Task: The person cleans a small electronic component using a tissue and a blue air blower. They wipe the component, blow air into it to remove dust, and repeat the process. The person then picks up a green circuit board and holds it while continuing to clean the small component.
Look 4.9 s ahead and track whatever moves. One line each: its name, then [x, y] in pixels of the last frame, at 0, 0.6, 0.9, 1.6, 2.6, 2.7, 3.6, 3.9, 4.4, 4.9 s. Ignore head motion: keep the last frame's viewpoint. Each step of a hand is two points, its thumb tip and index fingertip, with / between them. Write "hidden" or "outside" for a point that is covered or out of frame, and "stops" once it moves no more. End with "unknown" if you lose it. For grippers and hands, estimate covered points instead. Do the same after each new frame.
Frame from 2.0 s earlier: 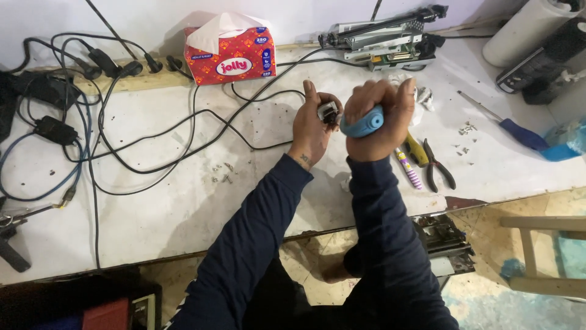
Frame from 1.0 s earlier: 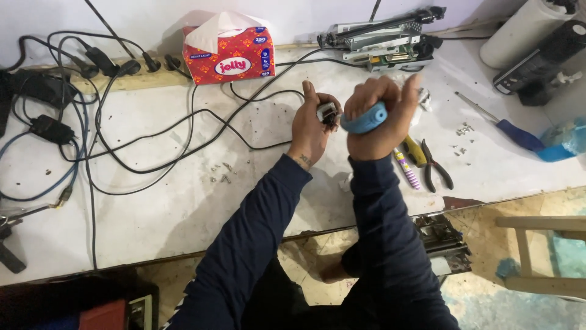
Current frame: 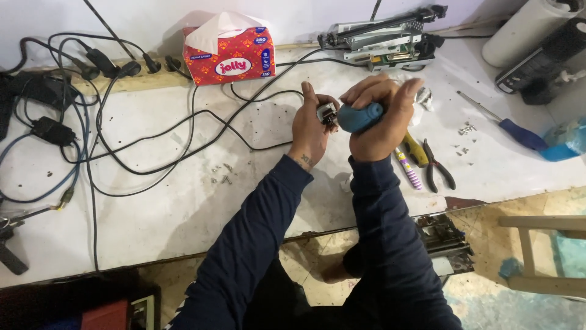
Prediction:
blue rubber air blower: [359, 116] [354, 119] [353, 125] [363, 117] [381, 135] stops
small crumpled white tissue: [346, 184] [346, 184] [346, 184] [346, 184] [346, 184] [345, 177] [337, 119] [338, 120] [344, 125] [336, 131]
right hand: [418, 92]/[358, 106] [406, 91]/[350, 111] [402, 92]/[352, 123] [421, 95]/[363, 108] [346, 173]/[351, 156] [347, 186]/[349, 172] [329, 122]/[337, 118] [332, 125]/[336, 122] [342, 123]/[344, 121] [330, 123]/[336, 121]

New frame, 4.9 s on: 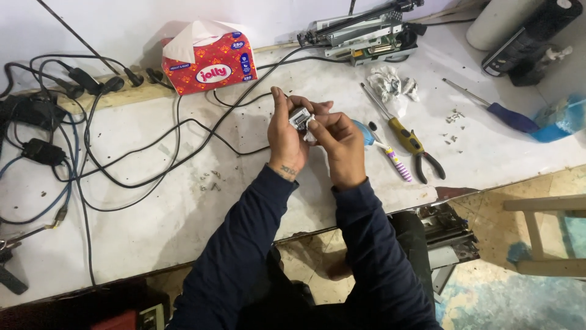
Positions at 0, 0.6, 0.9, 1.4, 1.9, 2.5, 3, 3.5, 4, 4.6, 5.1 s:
small metal and black electronic component: [300, 119] [304, 116] [305, 116] [305, 114] [301, 115] [306, 114] [304, 116] [324, 127] [301, 114] [302, 121] [339, 159]
blue rubber air blower: [365, 134] [365, 134] [365, 134] [365, 134] [365, 134] [365, 134] [365, 134] [365, 134] [365, 134] [368, 127] [415, 177]
small crumpled white tissue: [310, 131] [323, 128] [316, 129] [324, 130] [321, 126] [317, 122] [336, 135] [355, 119] [355, 144] [350, 165] [354, 163]
left hand: [269, 90]/[308, 111] [271, 93]/[312, 107] [273, 95]/[312, 107] [272, 97]/[310, 104] [275, 100]/[308, 109] [278, 93]/[312, 105] [274, 92]/[310, 106] [297, 91]/[333, 120] [274, 86]/[306, 107] [304, 86]/[314, 114] [355, 171]/[353, 158]
right hand: [310, 122]/[316, 120] [330, 123]/[332, 127] [313, 126]/[321, 125] [330, 127]/[338, 125] [309, 132]/[306, 126] [314, 130]/[319, 120] [344, 133]/[341, 126] [350, 123]/[357, 123] [361, 136]/[365, 135] [352, 130]/[359, 113] [392, 185]/[426, 161]

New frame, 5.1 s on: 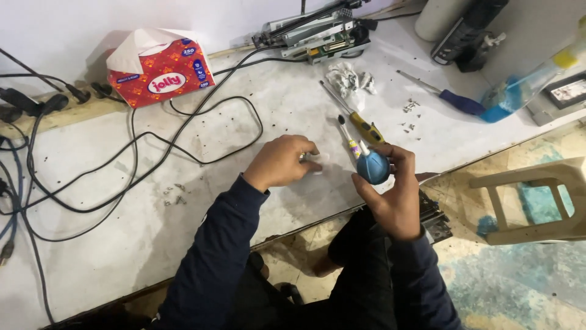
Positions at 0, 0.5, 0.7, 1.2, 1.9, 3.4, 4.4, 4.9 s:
small metal and black electronic component: [303, 158] [300, 146] [307, 150] [311, 156] [300, 156] [292, 155] [301, 160] [267, 116]
blue rubber air blower: [373, 167] [369, 164] [361, 166] [355, 172] [350, 164] [334, 163] [343, 155] [331, 144]
small crumpled white tissue: [318, 159] [325, 128] [329, 135] [327, 143] [316, 130] [307, 134] [314, 143] [278, 108]
left hand: [320, 168]/[317, 155] [324, 136]/[329, 116] [330, 140]/[337, 126] [334, 140]/[336, 143] [309, 123]/[319, 118] [303, 122]/[314, 118] [315, 130]/[325, 133] [281, 106]/[269, 103]
right hand: [354, 177]/[383, 150] [354, 180]/[374, 146] [343, 178]/[360, 150] [338, 189]/[349, 158] [349, 180]/[350, 146] [341, 162]/[330, 145] [341, 155]/[336, 144] [317, 156]/[342, 127]

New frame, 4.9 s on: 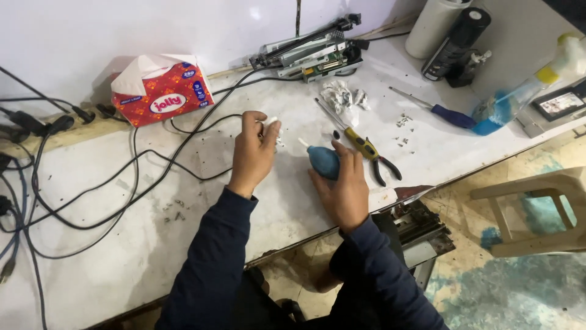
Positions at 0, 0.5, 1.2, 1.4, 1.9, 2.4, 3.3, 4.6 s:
small metal and black electronic component: [263, 134] [264, 137] [266, 141] [280, 141] [288, 141] [290, 134] [293, 132] [295, 131]
blue rubber air blower: [323, 161] [323, 174] [355, 160] [356, 152] [337, 148] [296, 141] [311, 139] [314, 143]
small crumpled white tissue: [273, 126] [279, 147] stops
left hand: [276, 125]/[265, 121] [289, 144]/[276, 143] [256, 112]/[281, 123] [268, 129]/[286, 126] [273, 132]/[293, 129] [281, 130]/[288, 133] [290, 138]/[300, 113] [288, 138]/[291, 104]
right hand: [312, 172]/[335, 143] [307, 184]/[333, 150] [360, 154]/[367, 138] [374, 151]/[369, 128] [416, 120]/[363, 125] [389, 97]/[340, 117] [360, 87]/[330, 120] [380, 101]/[335, 121]

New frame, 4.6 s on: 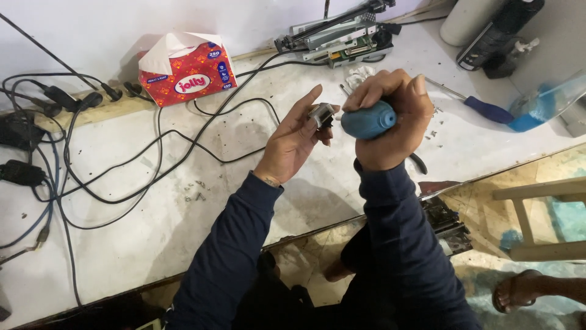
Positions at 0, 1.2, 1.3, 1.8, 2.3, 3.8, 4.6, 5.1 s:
small metal and black electronic component: [321, 116] [318, 113] [319, 113] [298, 101] [275, 92] [294, 99] [288, 101] [294, 104]
blue rubber air blower: [368, 120] [364, 131] [364, 127] [348, 128] [355, 168] stops
small crumpled white tissue: [302, 134] [302, 134] [302, 134] [302, 134] [302, 134] [337, 102] [336, 104] [328, 104]
left hand: [314, 123]/[319, 88] [310, 119]/[317, 89] [311, 119]/[318, 89] [290, 107]/[294, 83] [266, 96]/[271, 77] [290, 103]/[291, 88] [281, 102]/[288, 99] [283, 102]/[291, 109]
right hand: [421, 86]/[368, 106] [414, 88]/[369, 118] [420, 88]/[369, 113] [376, 86]/[349, 106] [293, 142]/[302, 117] [329, 99]/[334, 95] [328, 101]/[337, 94] [323, 102]/[331, 97]

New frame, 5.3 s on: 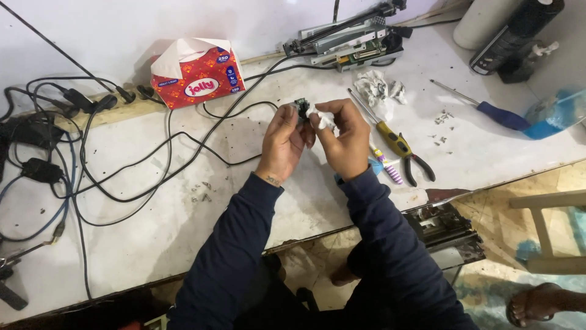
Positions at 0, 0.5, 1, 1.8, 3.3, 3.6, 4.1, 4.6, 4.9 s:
small metal and black electronic component: [300, 111] [282, 105] [257, 97] [269, 112] [268, 159] [277, 169] [287, 187] [305, 200] [314, 210]
small crumpled white tissue: [322, 119] [332, 109] [333, 111] [343, 133] [334, 142] [345, 192] [374, 219] [369, 253] [368, 243]
left hand: [292, 110]/[297, 116] [263, 100]/[298, 99] [236, 97]/[269, 90] [241, 106]/[290, 100] [239, 159]/[290, 146] [249, 167]/[296, 156] [258, 184]/[301, 168] [280, 200]/[311, 178] [299, 215]/[317, 193]
right hand: [316, 115]/[324, 106] [328, 105]/[336, 102] [325, 109]/[333, 103] [324, 123]/[332, 111] [338, 123]/[324, 122] [336, 177]/[329, 166] [368, 185]/[344, 163] [331, 220]/[332, 216] [337, 221]/[337, 213]

